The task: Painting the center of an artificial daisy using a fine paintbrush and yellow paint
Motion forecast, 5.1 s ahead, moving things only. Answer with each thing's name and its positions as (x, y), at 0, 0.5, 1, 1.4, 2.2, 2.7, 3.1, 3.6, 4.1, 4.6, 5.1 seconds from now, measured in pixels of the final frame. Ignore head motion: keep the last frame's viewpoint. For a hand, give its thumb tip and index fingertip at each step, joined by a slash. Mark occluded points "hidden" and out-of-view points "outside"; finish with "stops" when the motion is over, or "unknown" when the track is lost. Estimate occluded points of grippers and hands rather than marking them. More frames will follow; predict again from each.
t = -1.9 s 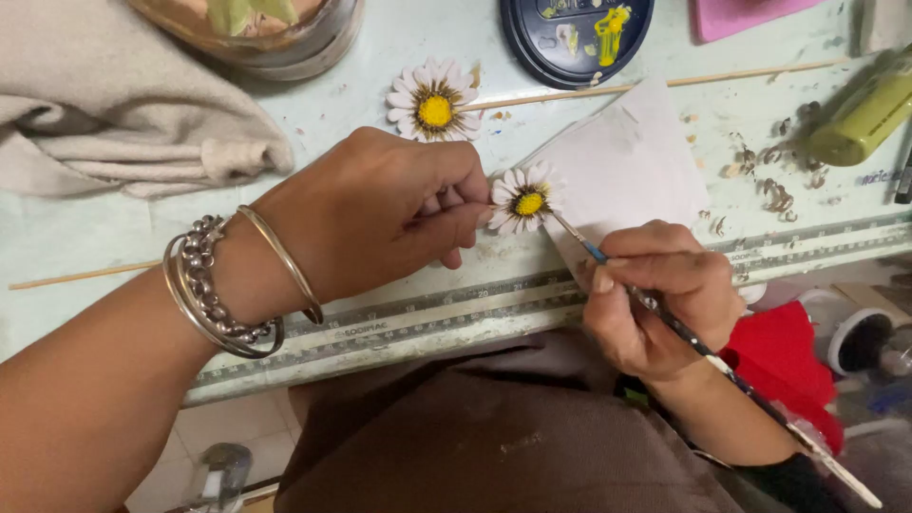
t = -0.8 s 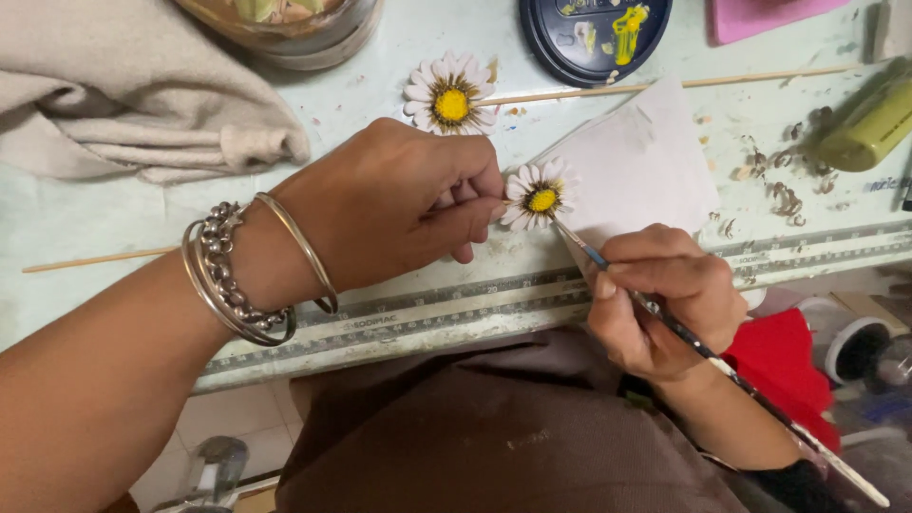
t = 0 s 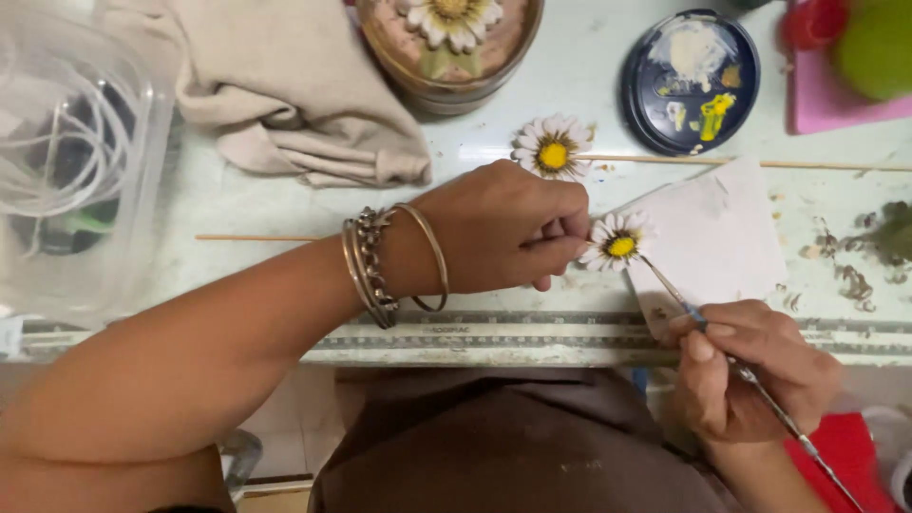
fine paintbrush with a dark paint-spattered handle: (755, 385) (794, 372) (819, 314) (807, 384) (791, 367) (760, 334) (772, 335) (782, 338) (760, 384) (762, 405) (768, 398)
right hand: (701, 330)/(698, 335) (723, 361)/(731, 321) (742, 244)/(742, 239) (725, 311)/(753, 312) (712, 305)/(702, 306) (708, 290)/(699, 298) (718, 292)/(706, 301) (729, 296)/(724, 278) (681, 330)/(688, 332) (656, 306)/(661, 311) (664, 312)/(659, 319)

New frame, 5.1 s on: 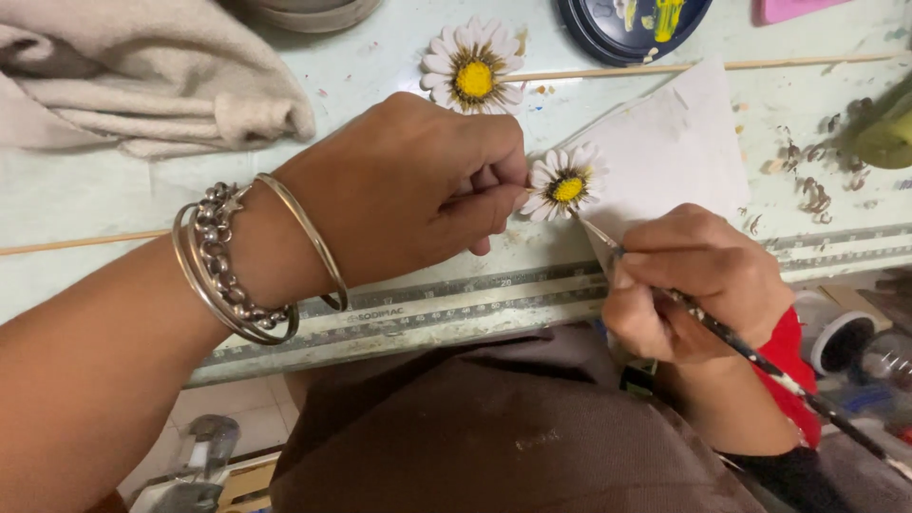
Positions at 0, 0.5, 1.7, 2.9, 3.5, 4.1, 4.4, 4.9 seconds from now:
fine paintbrush with a dark paint-spattered handle: (741, 346) (740, 353) (731, 353) (738, 355) (734, 355) (729, 353) (752, 339) (796, 331)
left hand: (519, 197)/(503, 205) (517, 195)/(499, 206) (518, 193)/(498, 204) (522, 195)/(498, 208) (518, 195)/(499, 206) (523, 195)/(501, 202) (518, 195)/(497, 206) (513, 200)/(498, 223)
right hand: (624, 260)/(619, 267) (605, 264)/(599, 265) (598, 254)/(586, 268) (603, 264)/(609, 257) (593, 264)/(602, 250) (597, 276)/(607, 269) (624, 264)/(640, 256) (695, 257)/(726, 262)

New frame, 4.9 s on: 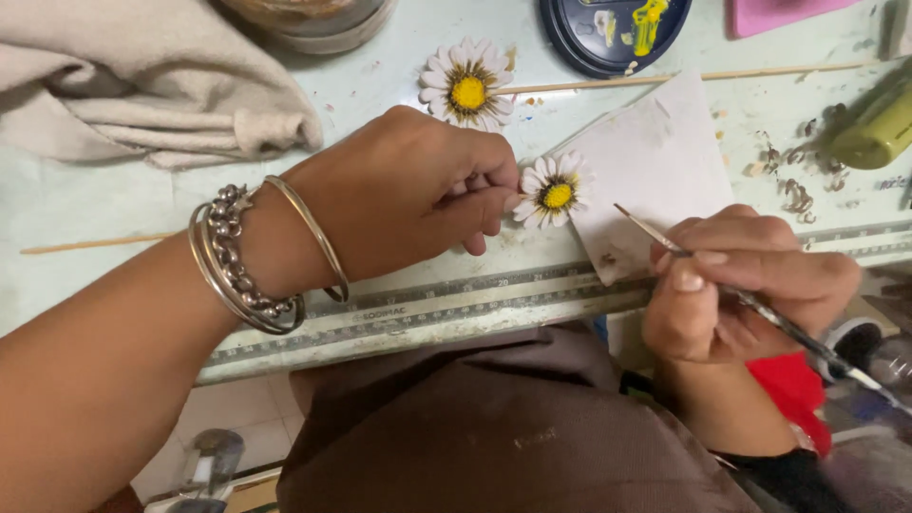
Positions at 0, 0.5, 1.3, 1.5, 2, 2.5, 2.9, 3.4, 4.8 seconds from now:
white artificial daisy on a wooden skewer: (554, 192) (537, 238) (538, 238) (539, 236) (567, 197) (626, 440) (558, 239) (545, 192) (515, 194)
fine paintbrush with a dark paint-spattered handle: (774, 318) (738, 314) (743, 318) (772, 319) hidden hidden hidden (827, 196) (827, 17)
left hand: (507, 202)/(494, 224) (494, 228)/(475, 245) (496, 230)/(476, 242) (495, 230)/(478, 244) (437, 151)/(462, 188) (586, 397)/(577, 369) (568, 191)/(551, 188) (541, 131)/(551, 70) (538, 115)/(535, 116)
right hand: (679, 253)/(707, 256) (631, 253)/(644, 250) (626, 255)/(640, 251) (683, 249)/(691, 255) unknown

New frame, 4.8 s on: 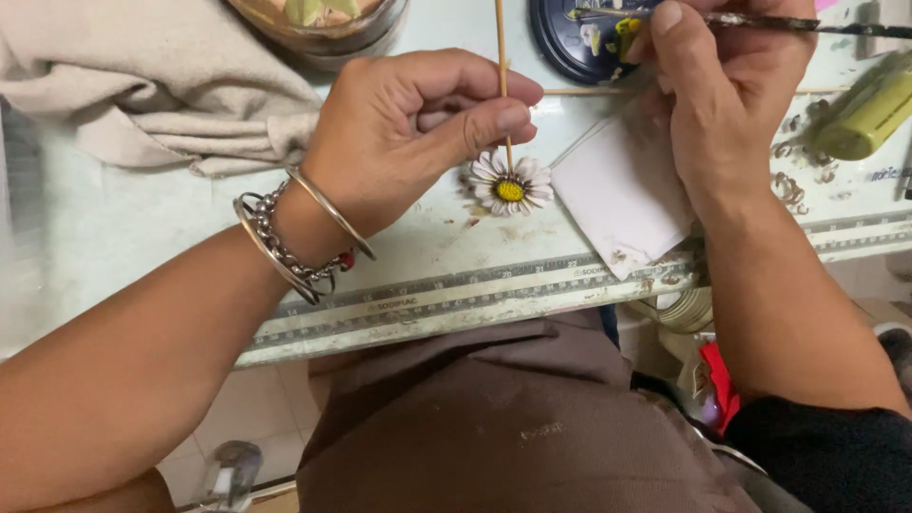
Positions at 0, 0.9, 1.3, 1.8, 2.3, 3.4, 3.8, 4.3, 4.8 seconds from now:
white artificial daisy on a wooden skewer: (510, 187) (491, 182) stops
fine paintbrush with a dark paint-spattered handle: (784, 24) (686, 218) (684, 222) (686, 231) (691, 225) (702, 222) (755, 108) (723, 85) (722, 86)
left hand: (527, 116)/(526, 119) (514, 101)/(516, 111) (513, 102)/(516, 112) (514, 102)/(516, 112) (517, 110)/(519, 114) stops
right hand: outside/(679, 33) (598, 187)/(614, 186) (589, 186)/(601, 188) (594, 199)/(610, 193) (590, 190)/(591, 184) (609, 173)/(625, 171) (691, 60)/(714, 59) (650, 42)/(660, 50) (653, 41)/(660, 49)

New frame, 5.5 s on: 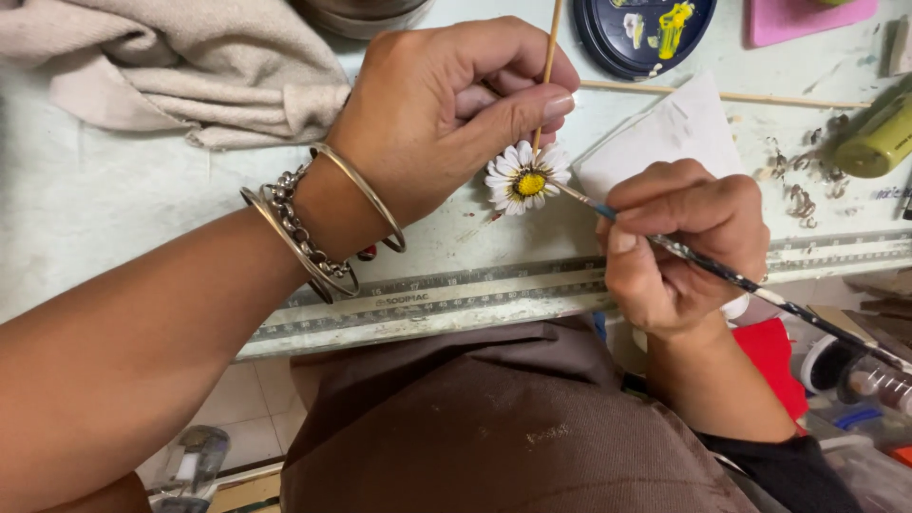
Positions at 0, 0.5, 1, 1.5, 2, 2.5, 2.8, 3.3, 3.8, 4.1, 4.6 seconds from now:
fine paintbrush with a dark paint-spattered handle: (724, 274) (729, 268) (727, 269) (729, 271) (727, 262) (724, 275) (727, 280) (707, 302) (714, 285) (722, 290) (722, 295)
right hand: (623, 225)/(630, 221) (636, 224)/(647, 220) (628, 215)/(650, 214) (635, 221)/(653, 212) (625, 207)/(646, 209) (611, 214)/(637, 213) (613, 222)/(631, 216) (589, 236)/(609, 225) (594, 220)/(607, 217) (604, 225)/(625, 220) (603, 225)/(613, 223)

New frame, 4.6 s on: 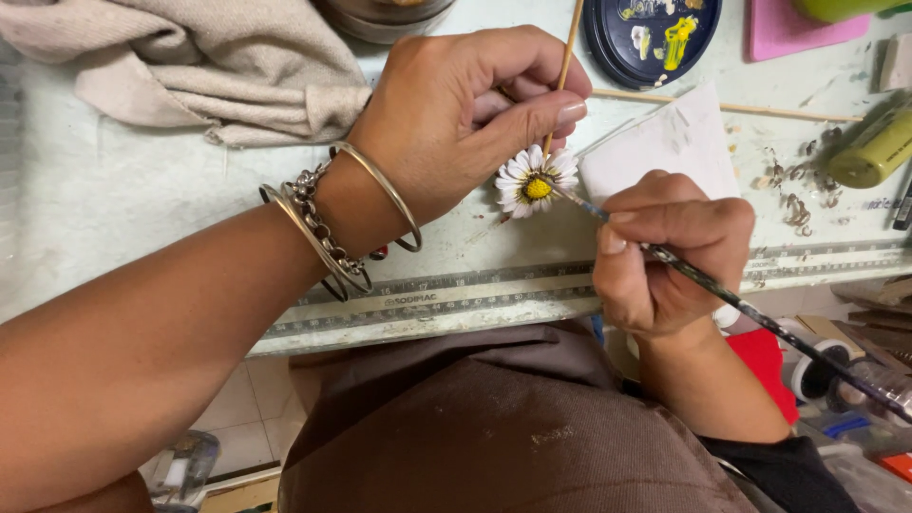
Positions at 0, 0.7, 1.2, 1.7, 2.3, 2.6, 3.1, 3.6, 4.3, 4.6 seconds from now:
fine paintbrush with a dark paint-spattered handle: (728, 296) (736, 305) (726, 300) (729, 301) (733, 298) (735, 289) (735, 276) (734, 303) (726, 279) (725, 286)
right hand: (612, 227)/(621, 226) (613, 226)/(622, 228) (605, 219)/(605, 220) (619, 227)/(643, 225) (616, 224)/(643, 222) (625, 219)/(645, 218) (635, 210)/(660, 209) (624, 235)/(640, 229) (602, 207)/(606, 192) (596, 212)/(600, 202)

